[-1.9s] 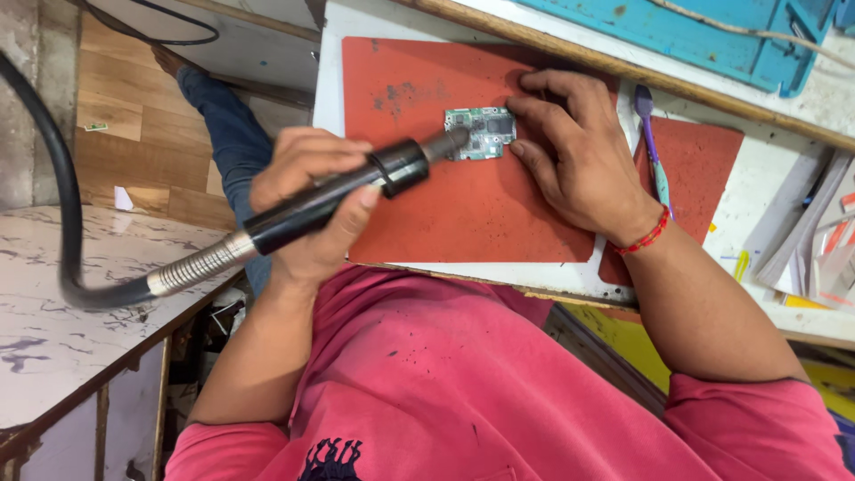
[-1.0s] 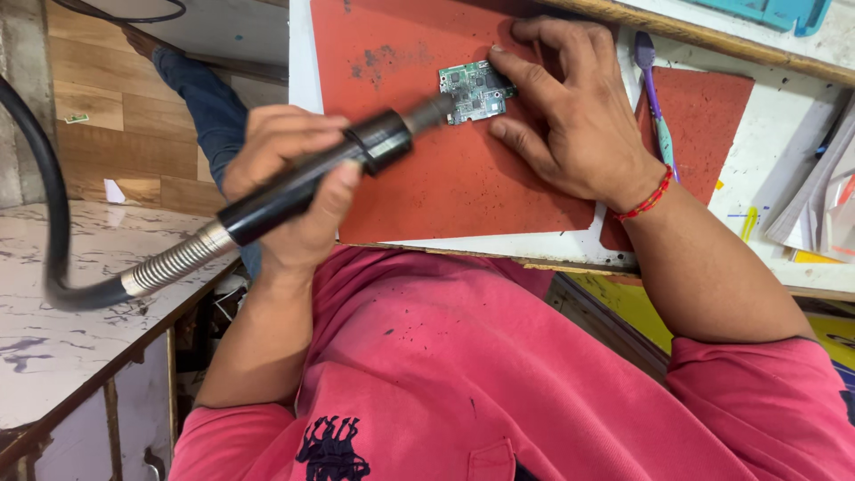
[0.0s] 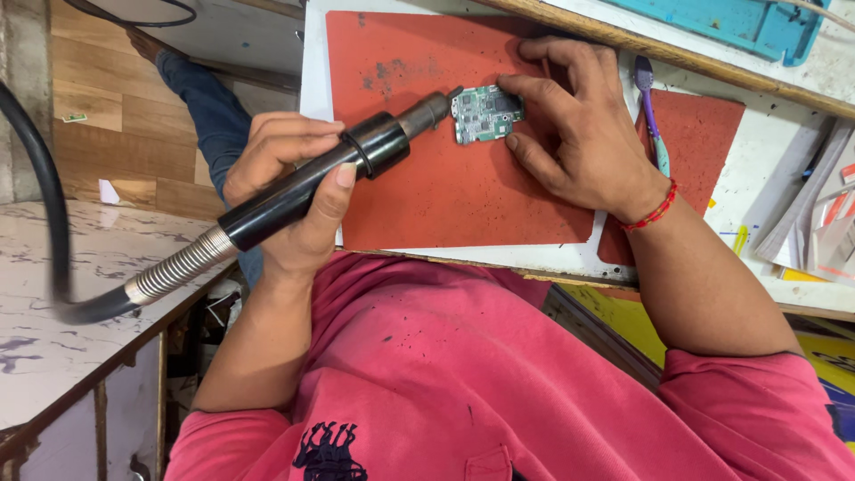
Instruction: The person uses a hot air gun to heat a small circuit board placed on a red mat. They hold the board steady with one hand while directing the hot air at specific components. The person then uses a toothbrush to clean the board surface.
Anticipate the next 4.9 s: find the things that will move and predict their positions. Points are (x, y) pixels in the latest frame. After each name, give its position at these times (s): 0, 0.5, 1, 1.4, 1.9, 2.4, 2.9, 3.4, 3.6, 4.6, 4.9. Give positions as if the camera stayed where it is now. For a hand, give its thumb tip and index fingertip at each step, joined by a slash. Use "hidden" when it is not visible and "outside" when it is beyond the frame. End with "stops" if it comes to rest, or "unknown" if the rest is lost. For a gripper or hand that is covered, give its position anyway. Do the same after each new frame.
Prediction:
black hot air gun: (298, 190) (303, 185) (310, 185) (319, 195) (326, 185) (305, 195) (289, 188) (308, 203) (300, 190) (328, 196) (327, 197)
small green circuit board: (486, 114) (477, 117) (475, 124) (475, 124) (476, 122) (482, 106) (481, 106) (476, 101) (476, 105) (467, 116) (471, 114)
left hand: (353, 162)/(332, 147) (362, 163)/(337, 139) (373, 171)/(347, 140) (384, 175)/(357, 145) (398, 175)/(365, 141) (364, 172)/(341, 151) (340, 165)/(324, 147) (367, 180)/(343, 156) (358, 173)/(334, 150) (388, 190)/(365, 154) (382, 189)/(363, 158)
right hand: (516, 136)/(508, 84) (508, 139)/(512, 77) (512, 129)/(506, 88) (511, 130)/(505, 88) (514, 127)/(509, 87) (522, 113)/(520, 70) (521, 112)/(519, 68) (516, 113)/(518, 74) (517, 115)/(515, 77) (510, 126)/(506, 84) (506, 129)/(497, 82)

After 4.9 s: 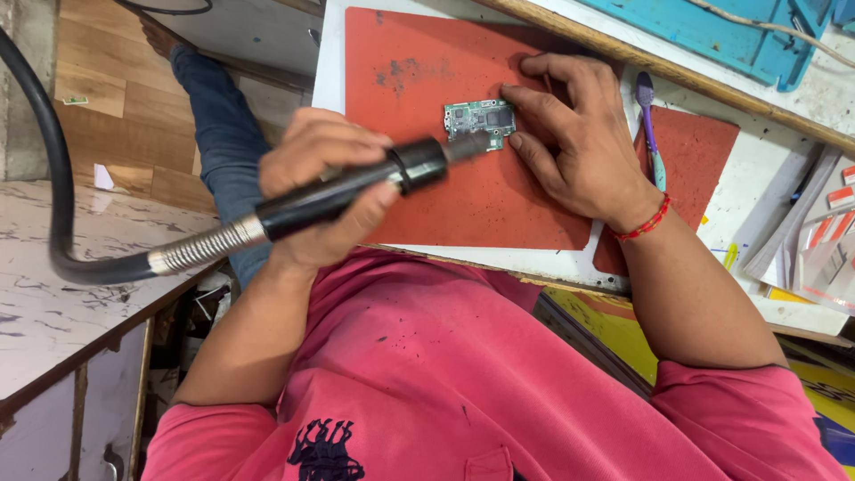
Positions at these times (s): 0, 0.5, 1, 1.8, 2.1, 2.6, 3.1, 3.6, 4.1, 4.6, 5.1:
black hot air gun: (339, 194) (329, 192) (321, 190) (331, 191) (332, 169) (336, 185) (345, 184) (343, 187) (338, 152) (330, 157) (345, 177)
small green circuit board: (480, 123) (480, 132) (486, 136) (483, 147) (485, 122) (483, 139) (483, 120) (485, 124) (490, 111) stops
left hand: (393, 189)/(376, 158) (385, 175)/(366, 152) (374, 174)/(358, 156) (383, 175)/(368, 154) (381, 162)/(367, 143) (382, 167)/(369, 149) (394, 175)/(380, 157) (386, 177)/(376, 158) (374, 149)/(367, 126) (375, 147)/(364, 128) (392, 159)/(375, 139)
right hand: (513, 140)/(507, 94) (515, 142)/(516, 102) (524, 149)/(524, 99) (517, 155)/(519, 108) (523, 141)/(526, 88) (522, 145)/(522, 98) (519, 139)/(521, 89) (522, 143)/(520, 93) outside (707, 67)/outside (513, 138)/(513, 85)

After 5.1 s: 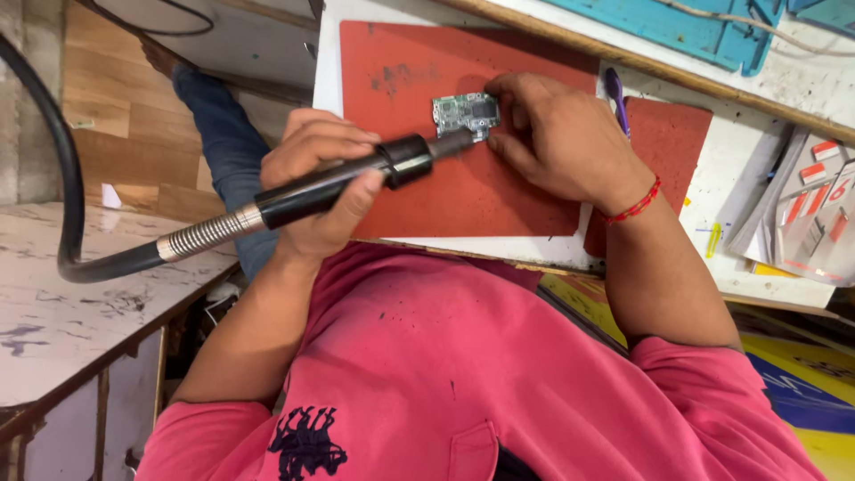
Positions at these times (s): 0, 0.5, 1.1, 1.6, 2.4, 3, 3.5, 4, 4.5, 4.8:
black hot air gun: (331, 187) (313, 169) (325, 187) (328, 189) (309, 168) (325, 188) (316, 179) (312, 172) (305, 173) (319, 183)
left hand: (376, 167)/(359, 149) (371, 151)/(352, 136) (369, 164)/(352, 145) (375, 163)/(356, 142) (364, 155)/(347, 137) (369, 164)/(351, 143) (364, 153)/(346, 139) (368, 156)/(348, 140) (360, 156)/(340, 139) (371, 169)/(352, 148)

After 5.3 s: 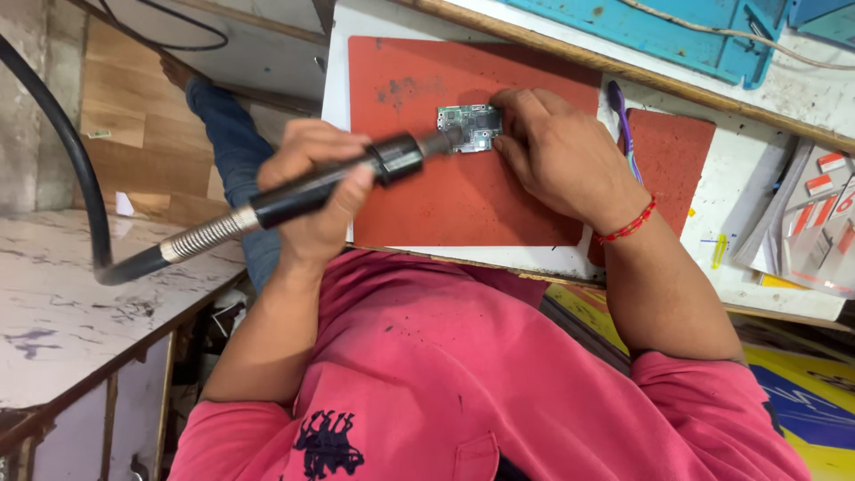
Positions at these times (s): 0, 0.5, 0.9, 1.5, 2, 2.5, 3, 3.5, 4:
black hot air gun: (325, 188) (337, 205) (328, 188) (306, 192) (313, 184) (336, 199) (347, 198) (337, 182) (339, 184)
left hand: (372, 167)/(357, 150) (379, 186)/(364, 164) (379, 178)/(360, 160) (352, 172)/(339, 160) (366, 170)/(344, 153) (382, 184)/(365, 164) (399, 189)/(378, 168) (390, 171)/(366, 146) (397, 186)/(369, 153)

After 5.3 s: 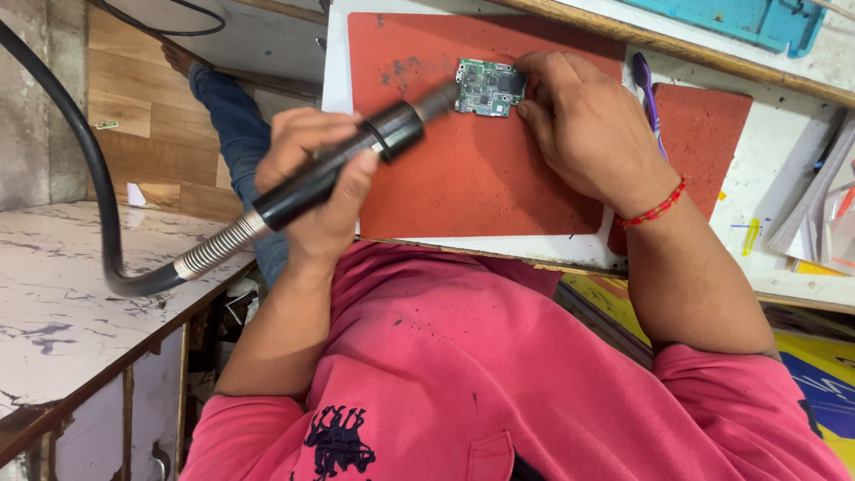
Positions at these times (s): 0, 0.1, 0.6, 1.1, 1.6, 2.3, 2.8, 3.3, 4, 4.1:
black hot air gun: (329, 174) (336, 182) (344, 182) (349, 190) (349, 188) (351, 181) (353, 187) (349, 180) (333, 198) (361, 185)
small green circuit board: (490, 88) (487, 88) (486, 92) (478, 103) (475, 101) (470, 114) (478, 114) (475, 113) (474, 105) (488, 112)
left hand: (381, 157)/(355, 135) (388, 168)/(363, 144) (396, 170)/(370, 144) (400, 174)/(373, 148) (399, 169)/(374, 146) (398, 170)/(379, 140) (398, 165)/(380, 147) (395, 162)/(379, 146) (391, 181)/(375, 164) (383, 179)/(370, 171)
right hand: (522, 107)/(524, 66) (519, 111)/(520, 68) (515, 111)/(515, 61) (514, 117)/(514, 75) (513, 114)/(508, 74) (508, 121)/(501, 83) (521, 117)/(514, 74) (514, 116)/(509, 76) (510, 110)/(502, 63) (533, 119)/(521, 77)

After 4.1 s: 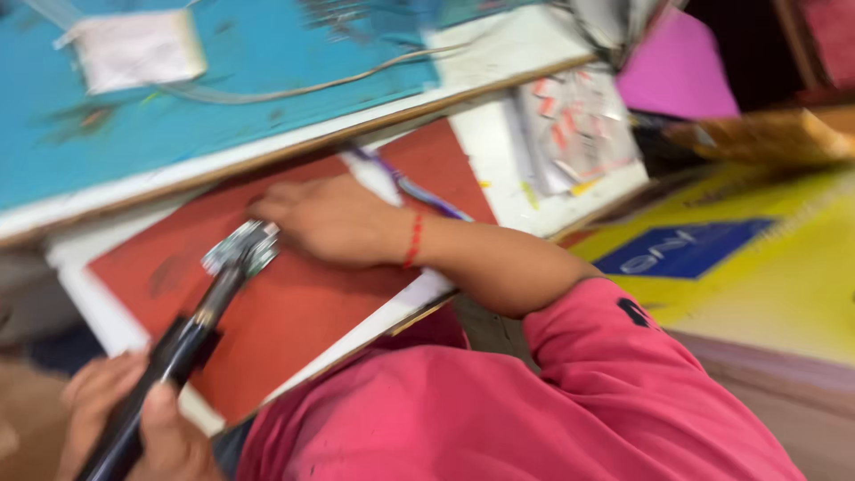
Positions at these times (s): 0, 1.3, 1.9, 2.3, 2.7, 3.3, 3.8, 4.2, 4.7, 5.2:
black hot air gun: (150, 390) (118, 402) (109, 407) (98, 410) (81, 405) (114, 411) (122, 398) (121, 388) (102, 395) (115, 401)
small green circuit board: (242, 250) (235, 244) (213, 243) (221, 248) (216, 245) (213, 250) (220, 254) (219, 238) (228, 242) (220, 243)
left hand: (166, 372)/(156, 369) (146, 369)/(124, 362) (152, 367)/(124, 363) (133, 363)/(106, 358) (136, 361)/(102, 359) (157, 362)/(125, 356) (153, 353)/(122, 352) (159, 349)/(120, 345) (133, 348)/(105, 346) (162, 356)/(130, 353)
right hand: (284, 231)/(252, 209) (269, 235)/(244, 213) (257, 241)/(229, 213) (254, 242)/(228, 215) (252, 239)/(223, 213) (250, 239)/(220, 213) (242, 247)/(212, 218) (249, 231)/(220, 205) (263, 228)/(229, 211) (257, 232)/(229, 209)

